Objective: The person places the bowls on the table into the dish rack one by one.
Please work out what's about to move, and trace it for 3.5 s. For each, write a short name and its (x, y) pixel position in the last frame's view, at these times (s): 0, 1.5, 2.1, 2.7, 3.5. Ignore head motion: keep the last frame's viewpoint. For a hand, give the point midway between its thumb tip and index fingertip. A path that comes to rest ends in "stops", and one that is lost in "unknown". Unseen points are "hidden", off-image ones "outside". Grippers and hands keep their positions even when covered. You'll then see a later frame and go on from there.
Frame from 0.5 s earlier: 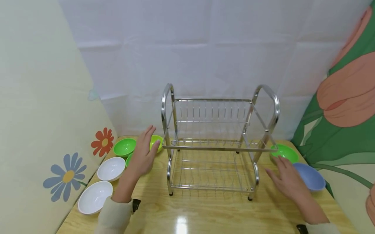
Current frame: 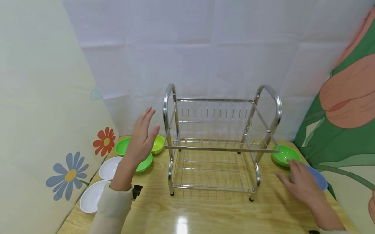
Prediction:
blue bowl: (316, 178) (305, 177) stops
left hand: (158, 117) (177, 87) stops
right hand: (286, 167) (311, 173) (310, 174) (311, 178) (312, 178)

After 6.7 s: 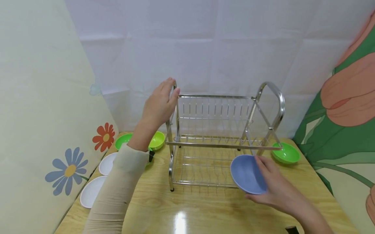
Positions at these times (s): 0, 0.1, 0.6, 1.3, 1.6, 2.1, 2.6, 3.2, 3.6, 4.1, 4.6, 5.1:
blue bowl: (248, 174) (246, 174) (234, 171) (223, 171) (218, 171) (215, 170) (211, 170) (208, 170) (205, 165) (207, 164) (210, 165) (212, 166)
left hand: (178, 83) (178, 83) (178, 97) (197, 158) (206, 175) (209, 171) (211, 171) (208, 170) (205, 165) (207, 166) (210, 167) (212, 168)
right hand: (252, 177) (250, 176) (238, 174) (227, 173) (221, 173) (218, 173) (214, 173) (212, 172) (219, 164) (223, 153) (220, 153) (220, 154)

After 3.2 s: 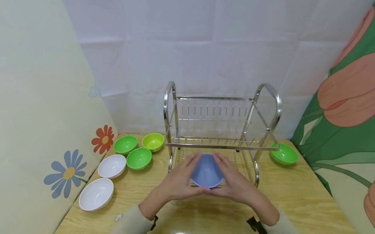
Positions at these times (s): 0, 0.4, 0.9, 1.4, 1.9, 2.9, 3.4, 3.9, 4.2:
blue bowl: (206, 171) (204, 166) (206, 165) (208, 166) (211, 167) (208, 168) (204, 168) (198, 168) (197, 169)
left hand: (207, 172) (203, 167) (205, 167) (208, 168) (211, 169) (179, 159) (158, 136) (165, 103) (172, 92)
right hand: (211, 173) (217, 165) (222, 154) (219, 154) (219, 155) (211, 153) (205, 152) (198, 152) (195, 154)

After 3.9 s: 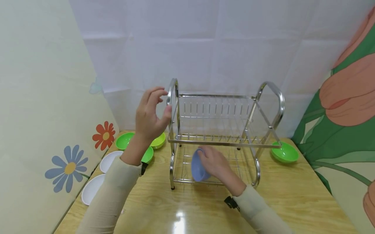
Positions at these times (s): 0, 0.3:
left hand: (168, 100) (175, 89)

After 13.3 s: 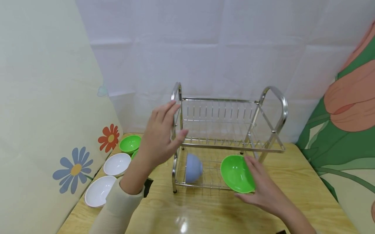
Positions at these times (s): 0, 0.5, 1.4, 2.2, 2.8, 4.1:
green bowl: (237, 174) (228, 172) (216, 174) (210, 177) (210, 173) (214, 173)
left hand: (184, 116) (205, 172) (211, 174) (211, 179) (208, 176) (214, 176)
right hand: (242, 176) (231, 174) (220, 177) (215, 180) (224, 168) (226, 159)

